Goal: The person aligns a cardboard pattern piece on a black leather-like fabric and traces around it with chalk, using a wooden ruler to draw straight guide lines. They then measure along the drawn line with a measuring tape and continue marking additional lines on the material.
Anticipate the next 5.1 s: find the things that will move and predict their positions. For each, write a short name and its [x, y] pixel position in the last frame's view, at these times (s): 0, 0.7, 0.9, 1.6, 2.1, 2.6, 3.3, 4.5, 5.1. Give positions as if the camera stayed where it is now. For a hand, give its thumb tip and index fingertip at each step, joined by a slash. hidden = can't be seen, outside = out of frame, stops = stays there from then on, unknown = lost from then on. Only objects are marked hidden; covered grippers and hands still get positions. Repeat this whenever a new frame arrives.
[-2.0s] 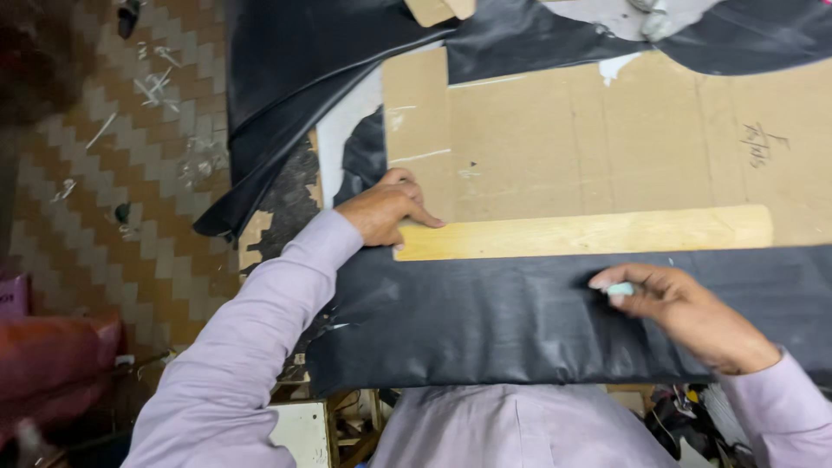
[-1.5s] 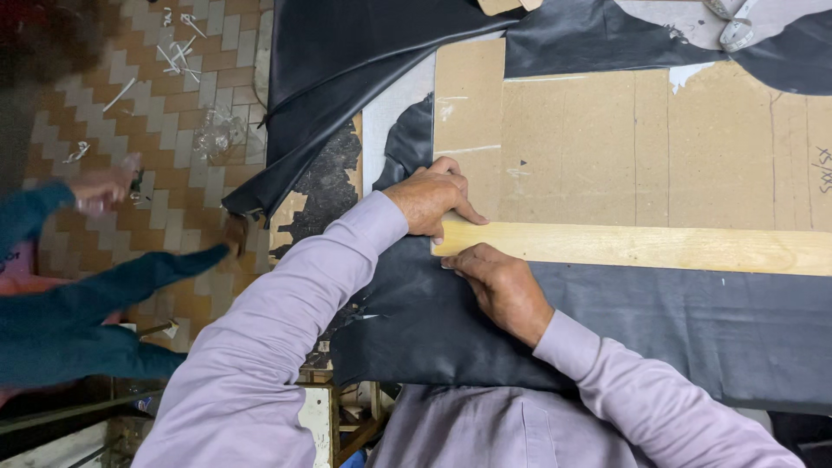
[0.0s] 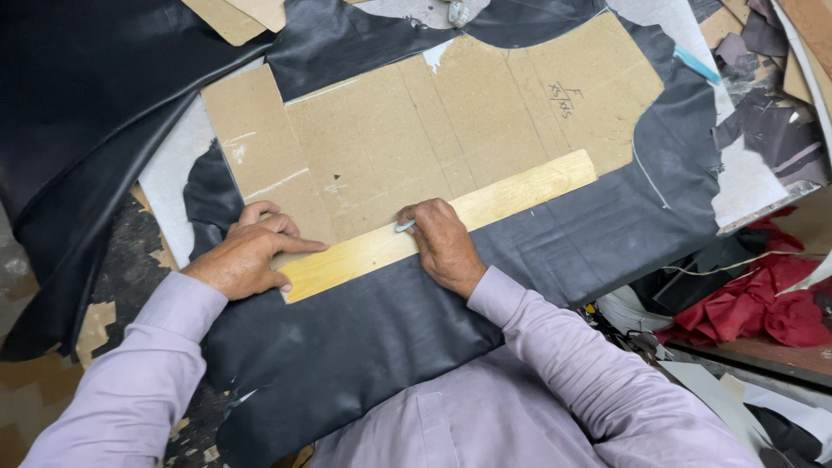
wooden ruler: [442, 222] [449, 216] [443, 220] [452, 214] [460, 211] [484, 202] [472, 194] [460, 200] [468, 206]
light blue tailor's chalk: [404, 226] [277, 308] [272, 309] [475, 224] [572, 184] [603, 184] [571, 195] [564, 194] [683, 222]
left hand: [289, 294]/[332, 249] [280, 295]/[323, 251] [278, 294]/[321, 250] [306, 285]/[347, 240] [332, 275]/[364, 230] [393, 272]/[387, 210] [370, 239]/[374, 193] [363, 244]/[362, 201] [383, 251]/[371, 211]
right hand: [411, 226]/[405, 219] [293, 310]/[288, 305] [295, 310]/[286, 307] [489, 224]/[482, 221] [583, 186]/[579, 178] [604, 193]/[607, 175] [578, 202]/[581, 193] [571, 199]/[571, 191] [682, 198]/[673, 199]

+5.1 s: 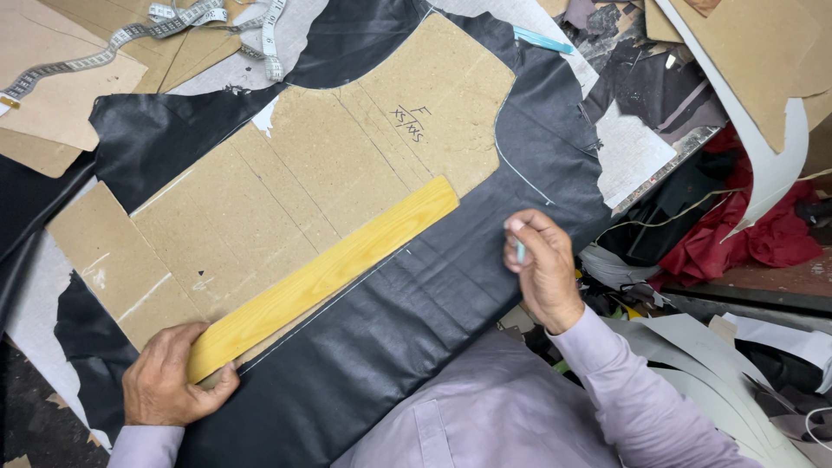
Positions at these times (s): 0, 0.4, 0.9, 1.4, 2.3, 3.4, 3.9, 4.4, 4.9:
wooden ruler: [325, 276] [427, 283] [461, 266] [471, 252] [466, 249] [451, 249] [448, 250] [447, 249] [439, 251]
light blue tailor's chalk: [520, 251] [614, 246] hidden hidden [622, 172] [570, 181] [563, 189] [554, 192] [518, 202]
left hand: [231, 359]/[202, 327] [317, 341]/[296, 301] [366, 319]/[354, 265] [374, 318]/[364, 265] [370, 313]/[362, 261] [373, 307]/[362, 261] stops
right hand: [512, 226]/[506, 227] [585, 215]/[592, 217] [585, 225]/[598, 208] [588, 210]/[598, 195] [604, 177]/[621, 155] [575, 186]/[566, 173] [573, 190]/[569, 181] [566, 192]/[560, 187] [530, 202]/[525, 199]

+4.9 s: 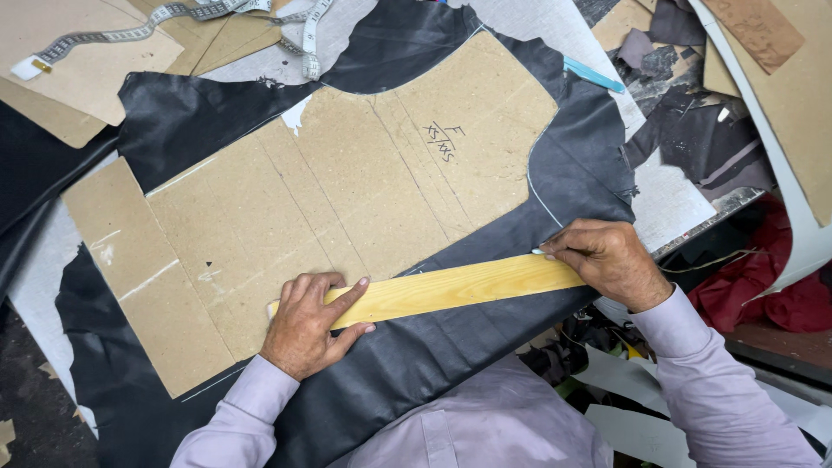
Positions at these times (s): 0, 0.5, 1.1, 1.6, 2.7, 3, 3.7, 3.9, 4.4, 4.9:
wooden ruler: [449, 289] [447, 288] [437, 288] [409, 330] [428, 345] stops
light blue tailor's chalk: [538, 251] [468, 264] [386, 276] [446, 287] [401, 277] [413, 272] [433, 267] [410, 273] [467, 262] [444, 273]
left hand: [371, 331]/[365, 282] [368, 330]/[362, 281] [358, 330]/[353, 280] [334, 377]/[326, 326] [347, 385]/[339, 337] stops
right hand: [551, 253]/[546, 249] [481, 266]/[479, 262] [401, 275]/[398, 275] [468, 288]/[462, 288] [421, 281]/[406, 274] [431, 276]/[420, 269] [450, 273]/[438, 264] [428, 281]/[415, 273] [480, 268]/[470, 260] [458, 280]/[447, 270]

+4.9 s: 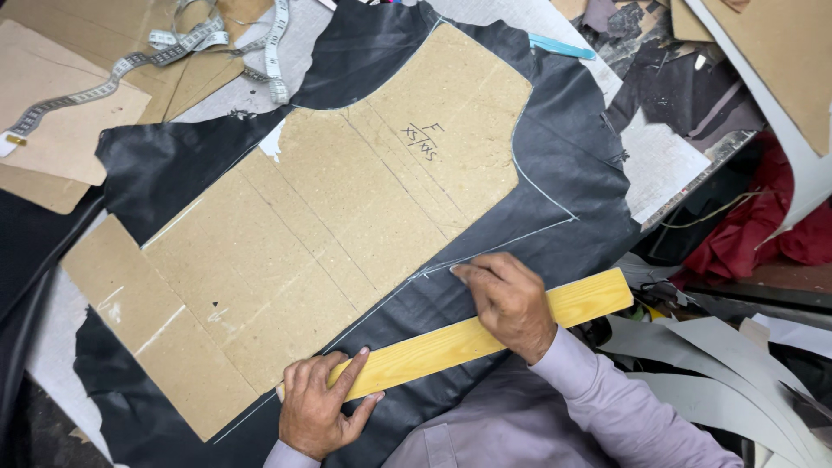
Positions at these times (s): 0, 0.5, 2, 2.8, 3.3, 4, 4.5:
wooden ruler: [455, 343] [453, 350] [443, 314] [443, 291] [268, 253] [239, 270] [241, 277]
light blue tailor's chalk: [455, 269] [508, 333] hidden [594, 228] [598, 195] [604, 151] [604, 151]
white measuring tape: [189, 42] [189, 42] [189, 42] [189, 42] [189, 42] [152, 22] [132, 41]
left hand: [378, 395]/[363, 352] [376, 400]/[363, 354] [381, 382]/[358, 341] [362, 380]/[340, 342] [252, 372]/[204, 354] [208, 336]/[163, 307] outside
right hand: [471, 274]/[458, 266] [509, 326]/[497, 347] [507, 334]/[505, 280] [603, 239]/[613, 232] [570, 119]/[596, 109] [188, 32]/[169, 29] [420, 60]/[416, 23]

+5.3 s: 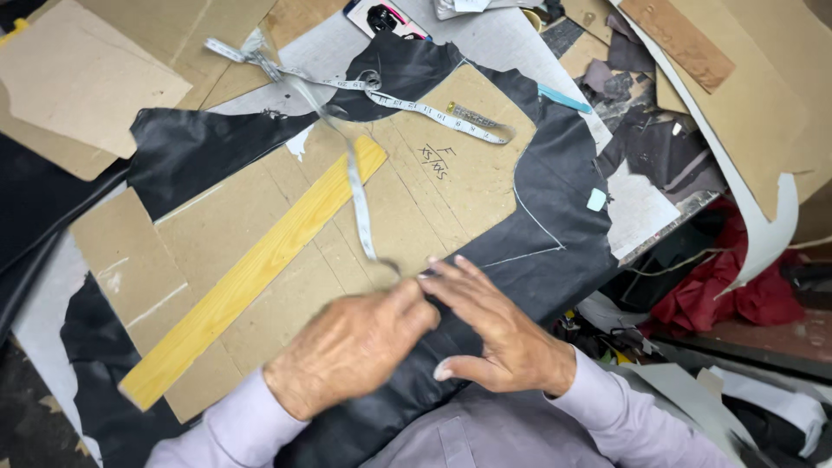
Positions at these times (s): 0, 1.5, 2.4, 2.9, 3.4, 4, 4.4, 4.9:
white measuring tape: [351, 97] [512, 140] [487, 107] [497, 162] [510, 157] [499, 164] [497, 163] [501, 168]
left hand: [410, 333]/[419, 316] [413, 174]/[402, 120] [405, 212]/[402, 188] [484, 286]/[482, 243] [444, 280]/[448, 277] [494, 338]/[489, 313] [502, 338]/[459, 289] [517, 342]/[452, 281]
right hand: [444, 370]/[435, 296] [734, 21]/[706, 0] [542, 37]/[544, 35] [502, 237]/[489, 233] [565, 229]/[555, 228] [510, 280]/[508, 278] [498, 280]/[482, 274] [559, 269]/[545, 261]

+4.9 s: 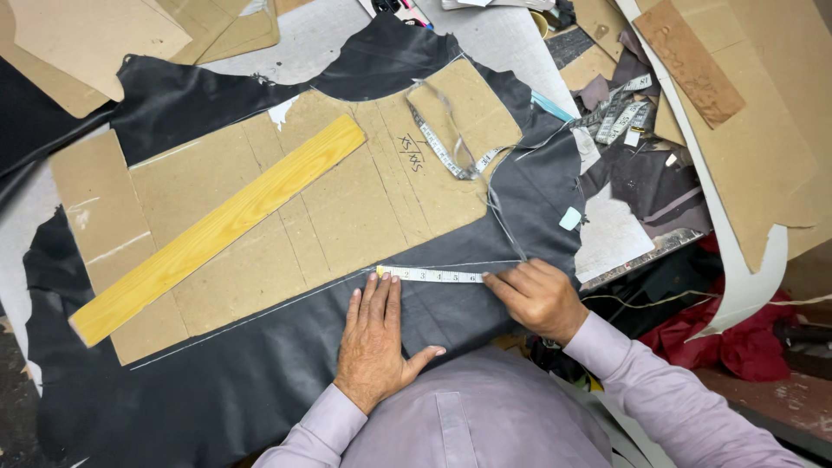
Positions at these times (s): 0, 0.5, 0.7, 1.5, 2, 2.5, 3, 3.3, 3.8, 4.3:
white measuring tape: [476, 174] [499, 173] [497, 169] [498, 173] [505, 181] [528, 196] [527, 193] [523, 189] stops
left hand: [444, 351]/[392, 278] [404, 285]/[403, 267] [414, 298]/[408, 275] [437, 326]/[405, 279] [437, 324]/[402, 271] [440, 326]/[408, 275] [440, 324]/[412, 275] stops
right hand: [500, 285]/[485, 275] [507, 273]/[507, 264] [505, 274]/[506, 266] [504, 274]/[506, 266] [526, 272]/[528, 262] [547, 268]/[552, 260] [551, 267]/[557, 261] [552, 264]/[555, 256] [557, 259]/[561, 255] [558, 261]/[561, 255]

